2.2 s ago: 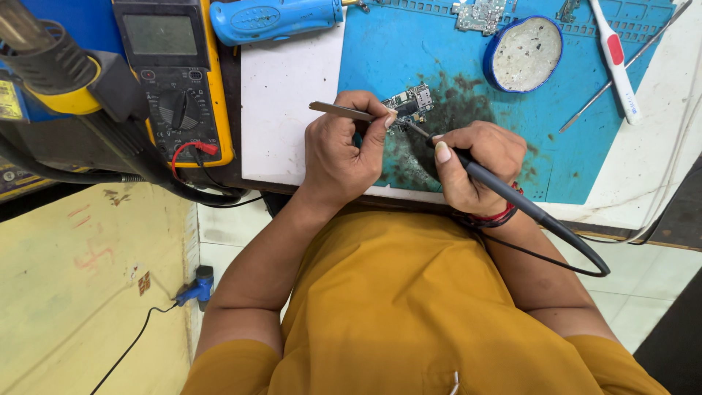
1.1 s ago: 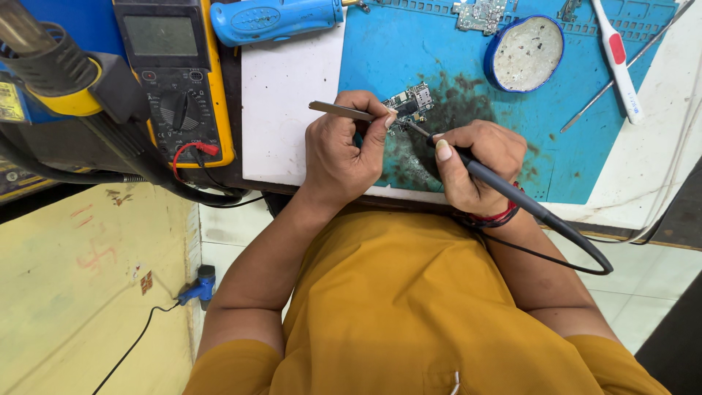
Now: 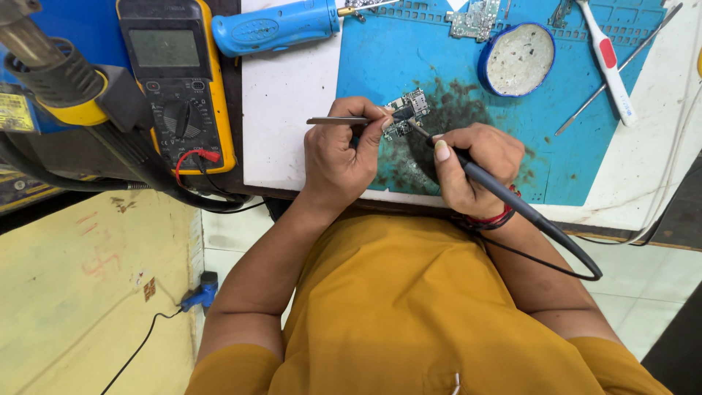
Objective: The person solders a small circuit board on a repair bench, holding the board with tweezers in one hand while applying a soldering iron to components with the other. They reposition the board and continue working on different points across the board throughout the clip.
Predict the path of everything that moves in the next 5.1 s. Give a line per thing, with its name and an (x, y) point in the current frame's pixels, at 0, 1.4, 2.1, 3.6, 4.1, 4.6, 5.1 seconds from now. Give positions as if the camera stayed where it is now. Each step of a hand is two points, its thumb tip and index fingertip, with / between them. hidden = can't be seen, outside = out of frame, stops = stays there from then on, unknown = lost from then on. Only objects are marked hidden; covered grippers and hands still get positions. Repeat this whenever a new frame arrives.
metal tweezers: (348, 121) (360, 102) (365, 111) (358, 108) (366, 96) (363, 95) (362, 103)
dark gray soldering iron: (498, 190) (513, 183) (507, 186) (469, 181) (444, 175) (510, 159) (511, 186)
left hand: (386, 116)/(375, 112) (401, 103)/(389, 100) (404, 110)/(393, 105) (398, 104)/(386, 102) (402, 94)/(392, 94) (402, 95)/(390, 93) (400, 102)/(390, 100)
right hand: (442, 139)/(447, 145) (459, 134)/(472, 130) (456, 137)/(467, 145) (435, 143)/(439, 130) (416, 152)/(418, 131) (460, 122)/(466, 112) (451, 136)/(457, 135)

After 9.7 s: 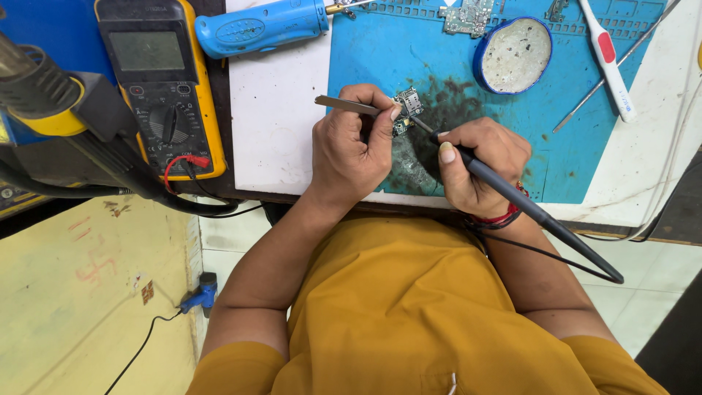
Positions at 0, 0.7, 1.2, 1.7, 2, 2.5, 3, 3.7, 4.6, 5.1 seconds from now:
small circuit board: (405, 110) (398, 108) (401, 116) (406, 120) stops
metal tweezers: (354, 106) (335, 99) (331, 84) outside (376, 21) (391, 31) (392, 32) stops
dark gray soldering iron: (507, 190) (449, 155) (441, 140) (509, 94) (588, 99) (553, 152) stops
left hand: (395, 106)/(386, 104) (367, 94)/(363, 84) (362, 82)/(359, 73) outside (393, 48)/(395, 40) (406, 71)/(406, 62) (408, 67)/(407, 58) (413, 61)/(411, 51) stops
right hand: (445, 139)/(451, 141) (427, 114)/(425, 101) (420, 109)/(424, 80) (480, 56)/(510, 20) (503, 79)/(500, 75) (457, 121)/(462, 122) stops

